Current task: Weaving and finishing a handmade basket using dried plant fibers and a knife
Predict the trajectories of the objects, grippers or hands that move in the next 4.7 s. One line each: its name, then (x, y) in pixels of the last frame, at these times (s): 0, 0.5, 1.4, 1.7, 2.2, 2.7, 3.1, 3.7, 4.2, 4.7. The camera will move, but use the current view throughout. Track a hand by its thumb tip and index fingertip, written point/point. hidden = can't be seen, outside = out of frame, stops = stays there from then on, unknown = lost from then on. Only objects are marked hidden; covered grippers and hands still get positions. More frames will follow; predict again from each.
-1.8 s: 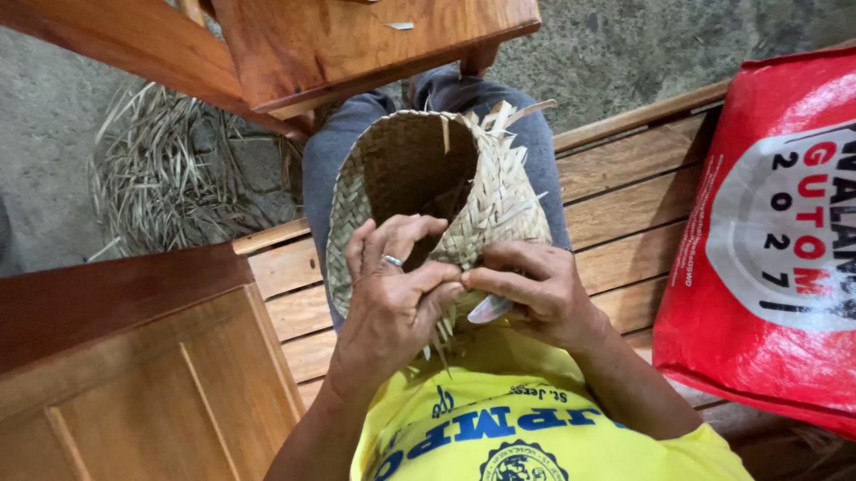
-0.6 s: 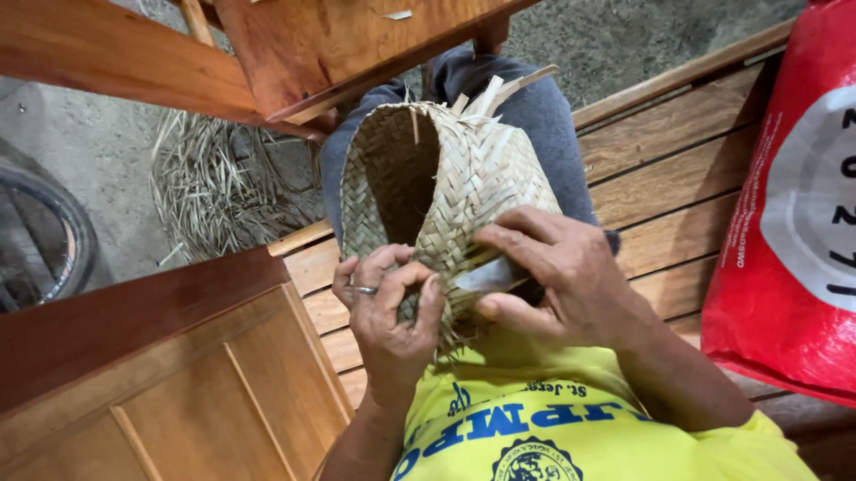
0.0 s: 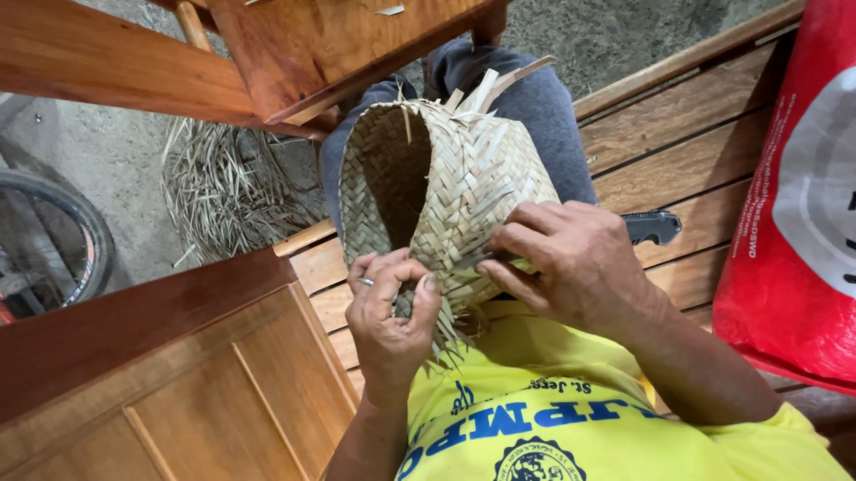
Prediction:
knife with black handle: (568, 242) (593, 228) (585, 227) (546, 230) (537, 238) (528, 241) stops
right hand: (486, 263)/(501, 248) (477, 265)/(501, 252) (483, 262)/(495, 248) (482, 273)/(490, 248) (474, 278)/(492, 252) (469, 265)/(484, 255) stops

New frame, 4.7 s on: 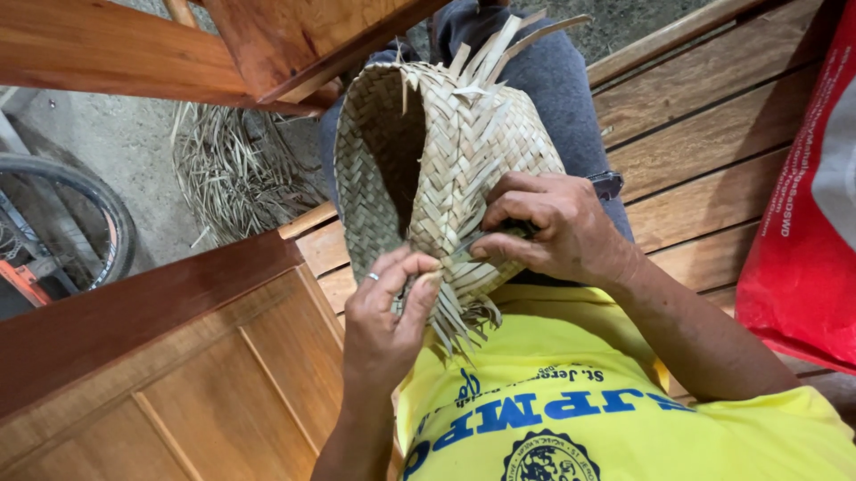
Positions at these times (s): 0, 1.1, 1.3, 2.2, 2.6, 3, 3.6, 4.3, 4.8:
knife with black handle: (532, 223) (531, 226) (532, 226) (562, 230) (558, 226) (554, 220) (568, 245) (565, 246) (569, 228)
left hand: (432, 280)/(434, 272) (430, 283)/(424, 280) (433, 280)/(428, 278) (456, 267)/(455, 262) (449, 261)/(447, 240) (466, 254)/(461, 256) (510, 242)/(509, 237) (518, 233)/(515, 235) (499, 240)/(499, 239)
right hand: (471, 245)/(486, 232) (473, 254)/(491, 234) (475, 254)/(493, 234) (500, 238)/(501, 221) (498, 241)/(498, 225) (505, 235)/(501, 217) (534, 228)/(522, 218) (525, 223)/(530, 225) (522, 219)/(521, 223)

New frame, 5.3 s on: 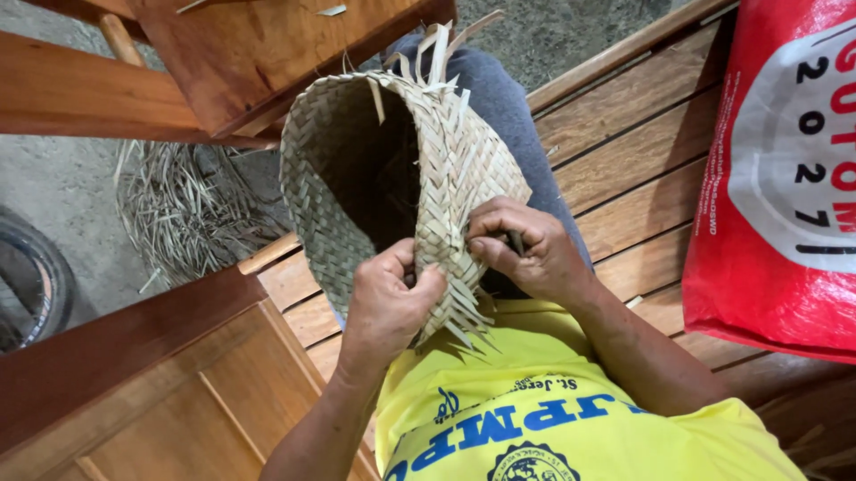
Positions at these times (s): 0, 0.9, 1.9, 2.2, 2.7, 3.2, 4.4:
woven straw basket: (401, 195) (405, 192) (394, 189) (398, 184) (397, 178) (391, 176) (387, 168)
knife with black handle: (515, 242) (535, 232) (575, 247) (537, 246) (541, 240) (587, 181) (490, 234)
left hand: (443, 270)/(448, 269) (425, 255)/(436, 275) (424, 251)/(416, 288) (417, 250)/(412, 286) (417, 250)/(404, 292) (428, 248)/(415, 276) (407, 268)/(402, 262)
right hand: (472, 240)/(470, 243) (489, 226)/(481, 219) (469, 267)/(458, 255) (458, 265)/(458, 252) (450, 257)/(457, 247) (461, 251)/(452, 230) (449, 246)/(453, 226)

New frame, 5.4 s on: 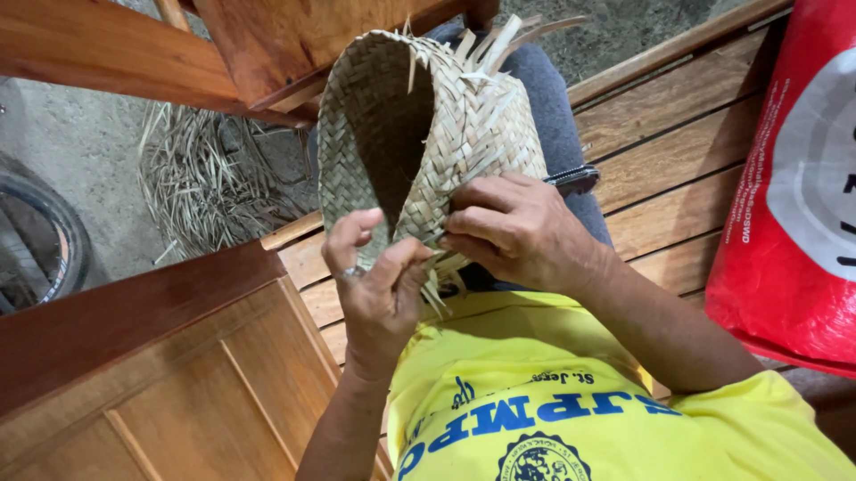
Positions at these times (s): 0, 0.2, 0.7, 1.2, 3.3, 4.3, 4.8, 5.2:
woven straw basket: (428, 154) (429, 154) (428, 156) (438, 156) outside (504, 150) (453, 112) (443, 119)
knife with black handle: (515, 203) (521, 200) (495, 243) (505, 243) outside (737, 227) (544, 127) (526, 113)
left hand: (431, 253)/(426, 249) (429, 256)/(430, 251) (442, 252)/(440, 243) (450, 238)/(444, 228) (485, 161)/(481, 104) (405, 176)/(423, 140) (426, 143)/(436, 49) (399, 177)/(427, 67)
right hand: (443, 233)/(455, 230) (445, 236)/(454, 231) (458, 267)/(452, 222) (457, 238)/(465, 222) outside (672, 207)/(728, 158) (505, 143)/(512, 109) (502, 137)/(500, 113)

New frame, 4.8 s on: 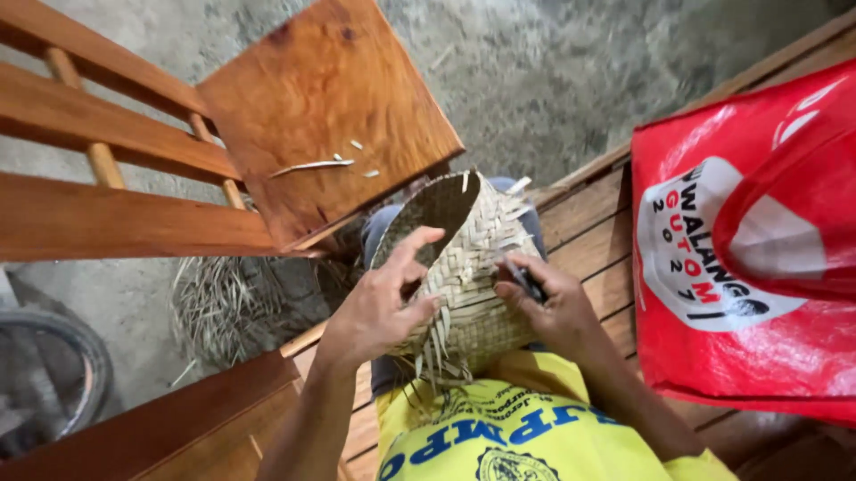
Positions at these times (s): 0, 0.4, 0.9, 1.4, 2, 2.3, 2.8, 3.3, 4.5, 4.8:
woven straw basket: (455, 274) (446, 276) (468, 268) (465, 265) (454, 265) (453, 266) (456, 263) (466, 260) stops
knife with black handle: (523, 278) (508, 263) (533, 260) (536, 247) (545, 298) (544, 295) (520, 273) (519, 281) stops
left hand: (438, 304)/(440, 236) (417, 327)/(434, 247) (429, 308)/(448, 262) (433, 290)/(433, 282) (440, 306)/(432, 280) (441, 307)/(442, 292) (445, 319)/(437, 299) (443, 295)/(419, 244) (451, 289)/(441, 236) (452, 292)/(443, 238)
right hand: (495, 291)/(497, 263) (491, 282)/(487, 263) (504, 279)/(503, 262) (540, 258)/(517, 240) (510, 298)/(493, 286) (511, 295)/(494, 282) (511, 290)/(507, 259) (488, 281)/(497, 268) (496, 278)/(501, 269) (488, 288)/(504, 271)

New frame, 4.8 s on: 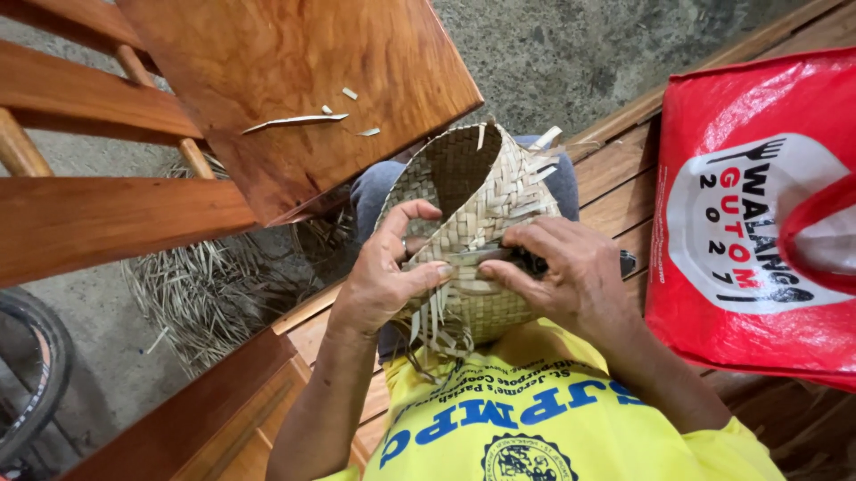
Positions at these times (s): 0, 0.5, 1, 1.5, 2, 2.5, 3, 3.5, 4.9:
knife with black handle: (530, 259) (531, 258) (531, 264) (778, 252) (644, 271) (561, 283) (565, 268) (529, 262) (523, 261)
left hand: (449, 269)/(437, 209) (452, 275)/(442, 214) (455, 281)/(443, 231) (437, 272)/(432, 233) (445, 278)/(459, 268) (436, 286)/(432, 282) stops
right hand: (490, 265)/(507, 246) (492, 269)/(505, 247) (490, 287)/(497, 261) (688, 291)/(697, 246) (459, 92)/(465, 61) (522, 284)/(519, 261) (496, 266)/(492, 252) (483, 259)/(483, 251) (477, 268)/(486, 253)

